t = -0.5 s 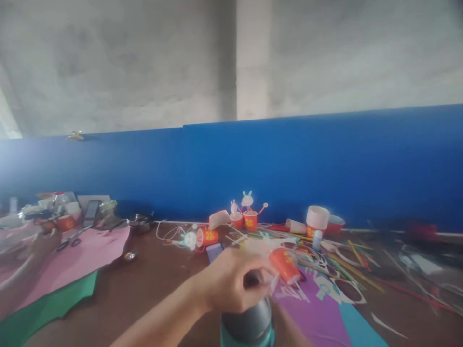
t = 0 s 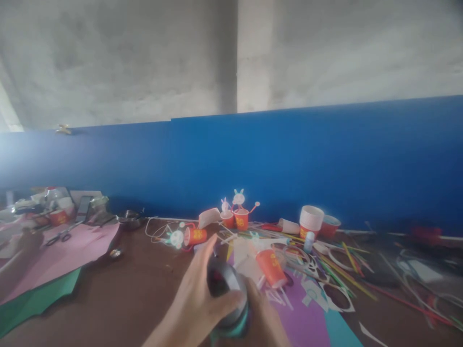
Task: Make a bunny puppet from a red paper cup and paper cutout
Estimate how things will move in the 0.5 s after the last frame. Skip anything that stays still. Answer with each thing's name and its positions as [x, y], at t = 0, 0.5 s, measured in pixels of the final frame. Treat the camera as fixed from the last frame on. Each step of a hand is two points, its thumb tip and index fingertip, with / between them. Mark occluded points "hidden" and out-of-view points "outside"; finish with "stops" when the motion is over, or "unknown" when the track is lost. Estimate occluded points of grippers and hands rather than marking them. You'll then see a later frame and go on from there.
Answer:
teal water bottle with dark gray lid: [229, 301] [242, 324]
left hand: [236, 289]/[217, 239] outside/[244, 263]
right hand: [227, 337]/[229, 277] [238, 320]/[233, 283]

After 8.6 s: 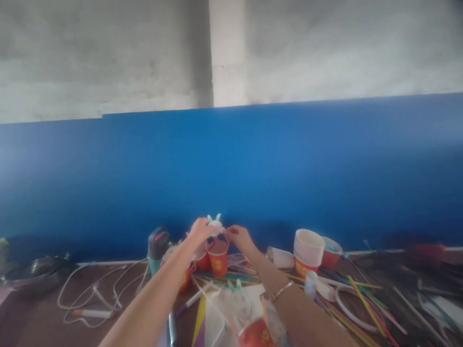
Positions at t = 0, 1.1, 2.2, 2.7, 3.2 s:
red paper cup bunny puppet with green ears: [182, 277] [182, 277] [182, 277] [182, 277] [173, 273]
right hand: [222, 229]/[225, 236] [222, 231]/[220, 235] [222, 235]/[219, 234] [220, 242]/[220, 238] [221, 242]/[222, 239]

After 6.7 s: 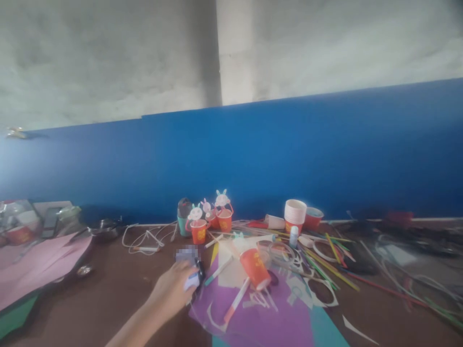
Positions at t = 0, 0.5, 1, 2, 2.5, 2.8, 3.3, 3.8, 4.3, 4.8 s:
left hand: [190, 292]/[197, 284] [204, 263]/[209, 267] [178, 250]/[177, 245] [174, 256]/[174, 255] [174, 253]/[176, 250] [175, 250]/[178, 246] [175, 248]/[176, 245] [177, 247]/[180, 246] stops

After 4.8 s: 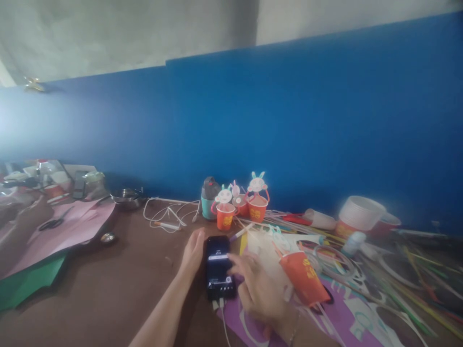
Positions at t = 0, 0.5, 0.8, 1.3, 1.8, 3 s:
right hand: [246, 286]/[228, 256] [247, 287]/[226, 258] [245, 309]/[217, 278] [242, 288]/[224, 253] [242, 279]/[228, 246] [237, 280]/[225, 245]

